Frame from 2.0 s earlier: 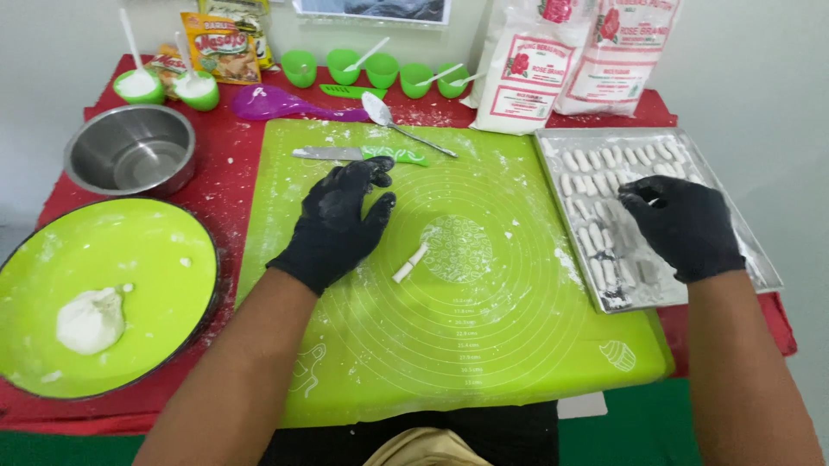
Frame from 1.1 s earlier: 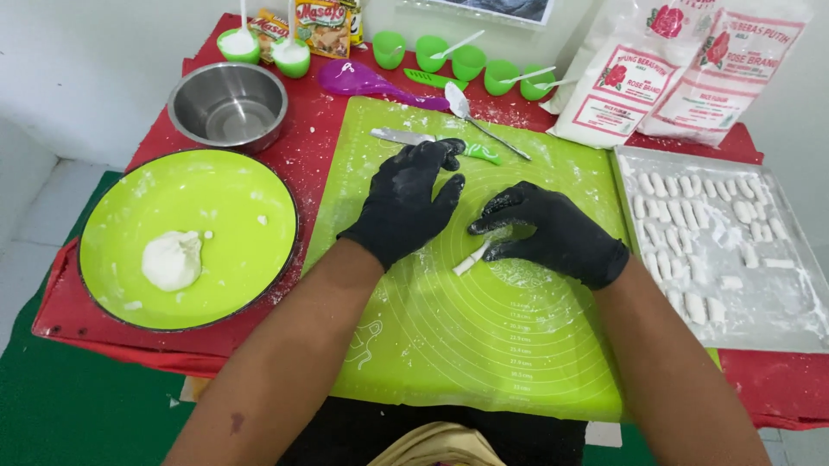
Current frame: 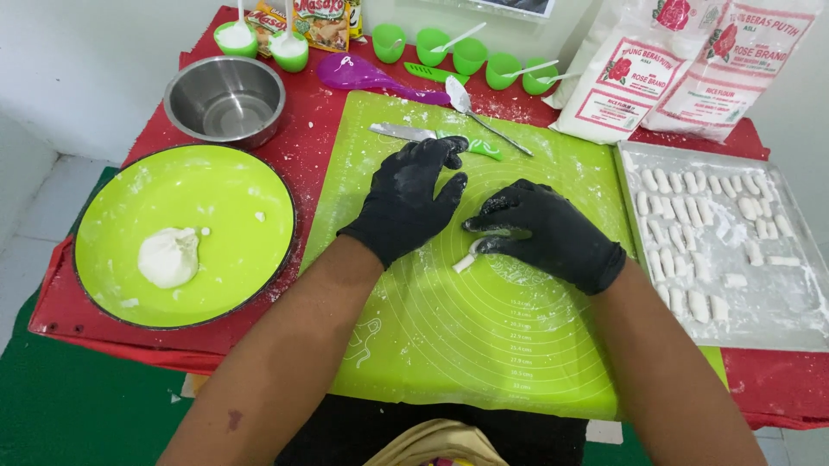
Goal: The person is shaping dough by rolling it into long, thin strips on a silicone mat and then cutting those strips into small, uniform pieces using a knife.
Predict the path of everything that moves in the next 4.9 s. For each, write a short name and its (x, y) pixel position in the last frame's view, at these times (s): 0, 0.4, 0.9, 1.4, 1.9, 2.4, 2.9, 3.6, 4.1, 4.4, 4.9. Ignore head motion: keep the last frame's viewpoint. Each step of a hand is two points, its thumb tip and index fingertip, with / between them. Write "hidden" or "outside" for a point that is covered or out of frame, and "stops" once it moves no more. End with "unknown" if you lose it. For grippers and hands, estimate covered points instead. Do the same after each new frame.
small white dough piece: (477, 245) (480, 248) (482, 253) (482, 249) (483, 250) (482, 253) (490, 237) (750, 203) (725, 214) stops
right hand: (473, 251)/(470, 227) (481, 256)/(473, 237) (480, 262)/(473, 238) (486, 260)/(483, 236) (485, 259)/(486, 240) (484, 260)/(485, 246) (495, 240)/(494, 228) (751, 203)/(754, 200) (738, 212)/(732, 215) (726, 212)/(732, 215) (737, 213)/(726, 207)

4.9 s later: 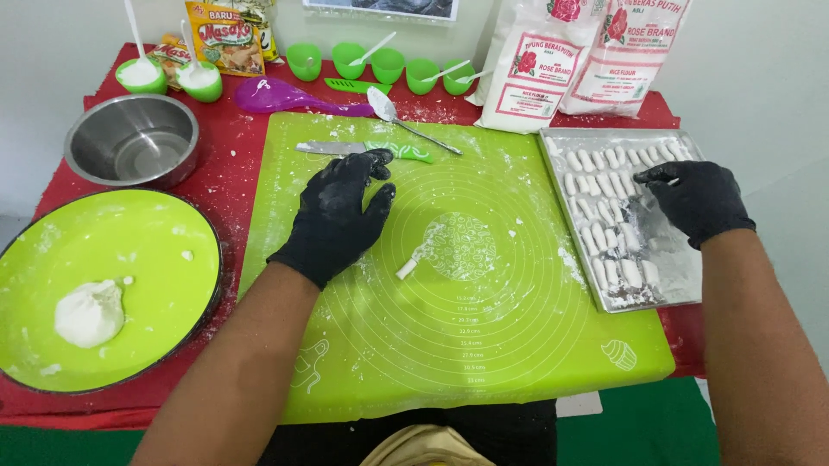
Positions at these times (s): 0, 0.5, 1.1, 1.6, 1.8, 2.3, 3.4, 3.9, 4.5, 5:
small white dough piece: (405, 268) (405, 268) (405, 268) (401, 267) (402, 266) (411, 273) (662, 143) (653, 182) (648, 183) (645, 182)
left hand: (386, 186)/(385, 162) (380, 184)/(381, 160) (369, 172)/(363, 144) (371, 174)/(365, 146) (373, 173)/(366, 148) (374, 175)/(367, 148) (374, 178)/(373, 151) stops
right hand: (653, 180)/(644, 176) (567, 191)/(558, 166) (399, 285)/(389, 250) (388, 267)/(384, 252) (388, 279)/(382, 263) (397, 284)/(391, 264) (673, 145)/(667, 141) (669, 179)/(660, 177) (653, 179)/(656, 180) (655, 177)/(652, 172)

